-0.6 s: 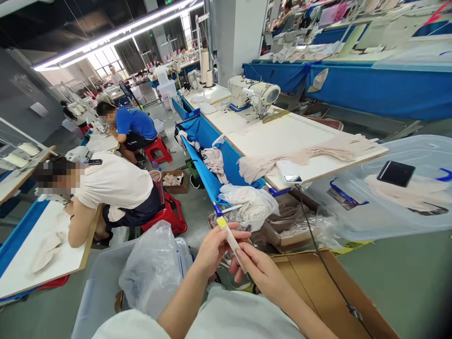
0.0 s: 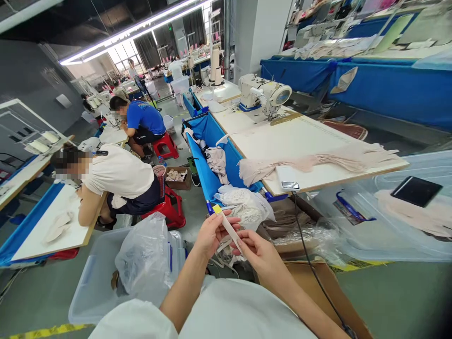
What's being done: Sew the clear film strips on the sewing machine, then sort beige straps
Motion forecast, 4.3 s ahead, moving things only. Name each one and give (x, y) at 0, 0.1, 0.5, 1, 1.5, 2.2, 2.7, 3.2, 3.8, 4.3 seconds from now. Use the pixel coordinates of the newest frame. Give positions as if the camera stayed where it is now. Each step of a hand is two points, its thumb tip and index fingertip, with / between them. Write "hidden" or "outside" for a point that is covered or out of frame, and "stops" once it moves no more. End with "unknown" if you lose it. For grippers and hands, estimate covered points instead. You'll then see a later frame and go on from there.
beige strap with yellow tip: (231, 232) (233, 231) (227, 225) (239, 235) (236, 237) (226, 237) (221, 244) (201, 236) (200, 251) (182, 251)
left hand: (224, 213)/(230, 212) (225, 212)/(230, 212) (219, 213)/(224, 212) (227, 264)/(243, 268) (224, 270)/(239, 273) (213, 243)/(215, 233) (219, 236)/(223, 244) (186, 227)/(190, 224) (191, 243)/(201, 249) (175, 250)/(186, 254)
right hand: (235, 238)/(233, 239) (238, 239)/(235, 239) (242, 236)/(238, 235) (251, 223)/(247, 219) (248, 224)/(244, 220) (237, 225)/(233, 222) (228, 227)/(223, 225) (214, 250)/(215, 256) (199, 255)/(193, 251) (184, 265)/(188, 262)

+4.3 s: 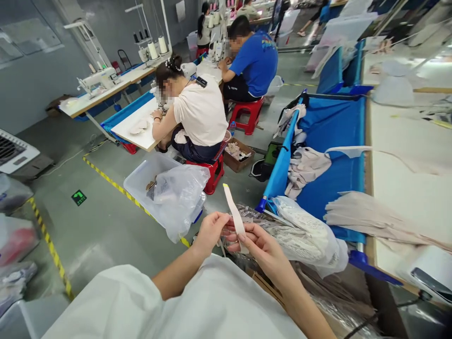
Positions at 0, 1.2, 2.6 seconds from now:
beige strap with yellow tip: (237, 219) (227, 219) (229, 236)
left hand: (234, 214)/(235, 223) (222, 203)/(218, 195) (248, 232)/(241, 235)
right hand: (239, 233)/(235, 231) (239, 234)/(236, 236) (237, 261)/(237, 269)

